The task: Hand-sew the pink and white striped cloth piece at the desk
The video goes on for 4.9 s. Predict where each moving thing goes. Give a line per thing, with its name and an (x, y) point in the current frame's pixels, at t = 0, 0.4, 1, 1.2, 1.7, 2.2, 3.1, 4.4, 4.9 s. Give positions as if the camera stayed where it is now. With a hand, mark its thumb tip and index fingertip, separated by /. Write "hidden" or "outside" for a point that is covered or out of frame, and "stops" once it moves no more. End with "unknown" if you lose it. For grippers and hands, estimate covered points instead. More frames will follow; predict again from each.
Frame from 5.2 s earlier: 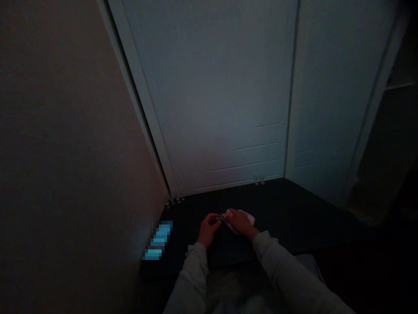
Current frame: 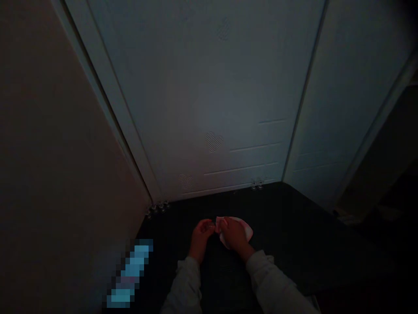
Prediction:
pink and white striped cloth: (236, 229) (235, 227) (232, 228) (231, 228) (226, 228) (230, 229) (234, 230) (234, 227) (235, 231)
small metal clip: (214, 224) (213, 225) (211, 224) (210, 224) (205, 225) (208, 226) (212, 226) (212, 224) (213, 231)
left hand: (214, 228)/(212, 222) (213, 228)/(212, 222) (210, 225)/(209, 220) (209, 225)/(208, 220) (204, 226)/(204, 221) (208, 228)/(207, 222) (212, 229)/(210, 223) (213, 227)/(210, 222) (214, 233)/(210, 226)

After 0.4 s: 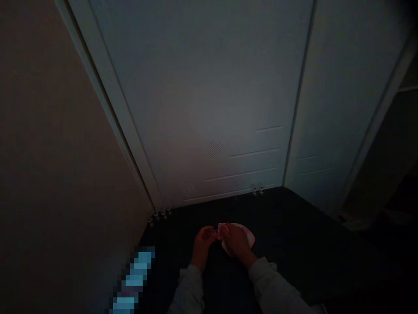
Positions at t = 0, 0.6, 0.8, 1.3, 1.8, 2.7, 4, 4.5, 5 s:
pink and white striped cloth: (238, 235) (235, 235) (234, 235) (229, 236) (232, 237) (236, 238) (237, 234) (238, 239) (239, 243)
small metal clip: (215, 232) (213, 232) (212, 232) (207, 233) (211, 234) (214, 234) (214, 231) (215, 238) (215, 242)
left hand: (216, 235)/(214, 229) (212, 232)/(211, 227) (211, 232)/(210, 228) (206, 233)/(206, 228) (210, 236)/(209, 230) (215, 237)/(212, 230) (215, 235)/(212, 229) (217, 240)/(213, 233) (217, 248)/(212, 238)

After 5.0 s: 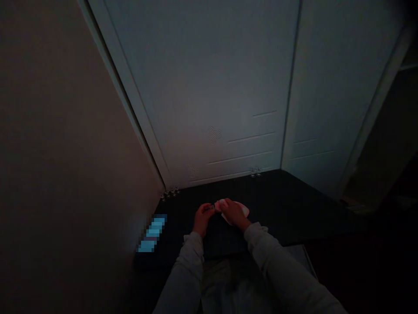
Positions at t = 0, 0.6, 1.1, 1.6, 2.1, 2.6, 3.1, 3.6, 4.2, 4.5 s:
small metal clip: (214, 207) (215, 209) (213, 207) (214, 208) (215, 209) (214, 208) (214, 210) (212, 210) (213, 213) (210, 215)

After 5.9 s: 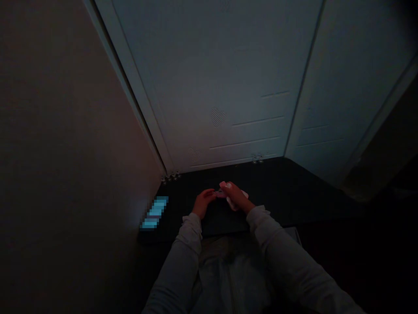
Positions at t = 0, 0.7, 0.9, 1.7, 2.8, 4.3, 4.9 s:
left hand: (216, 196)/(215, 190) (210, 192)/(212, 190) stops
right hand: (223, 186)/(225, 191) (225, 183)/(222, 192) (222, 187)/(221, 193) (220, 194)/(224, 194) (221, 193)/(221, 194) (220, 192)/(216, 191) (219, 194)/(215, 193)

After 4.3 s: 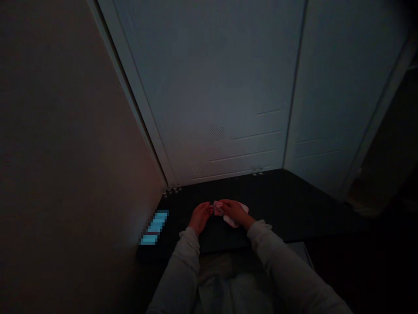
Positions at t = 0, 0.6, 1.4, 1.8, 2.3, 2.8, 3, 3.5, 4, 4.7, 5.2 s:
small metal clip: (212, 207) (214, 208) (213, 206) (214, 205) (215, 205) (215, 207) (215, 204) (213, 199) (213, 203) (216, 199) (214, 204)
left hand: (208, 204)/(209, 203) (209, 205)/(210, 204) (209, 204)/(211, 203) (212, 207)/(213, 201) (211, 207)/(212, 201) (211, 207)/(211, 204) (211, 207)/(210, 204) (208, 206)/(205, 202) (214, 209)/(212, 201) (216, 212)/(217, 204) (212, 207)/(212, 201)

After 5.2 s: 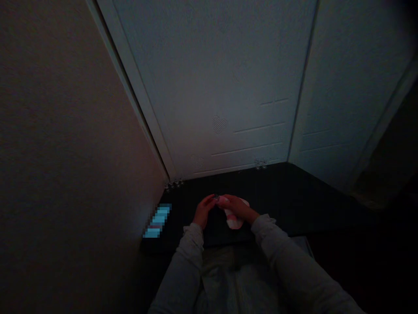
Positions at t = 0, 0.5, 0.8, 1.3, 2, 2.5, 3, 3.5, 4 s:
right hand: (221, 204)/(219, 203) (221, 205)/(217, 205) (222, 204)/(218, 202) (223, 203)/(222, 205) (223, 203)/(224, 207) (224, 201)/(225, 207) (225, 201)/(225, 208) stops

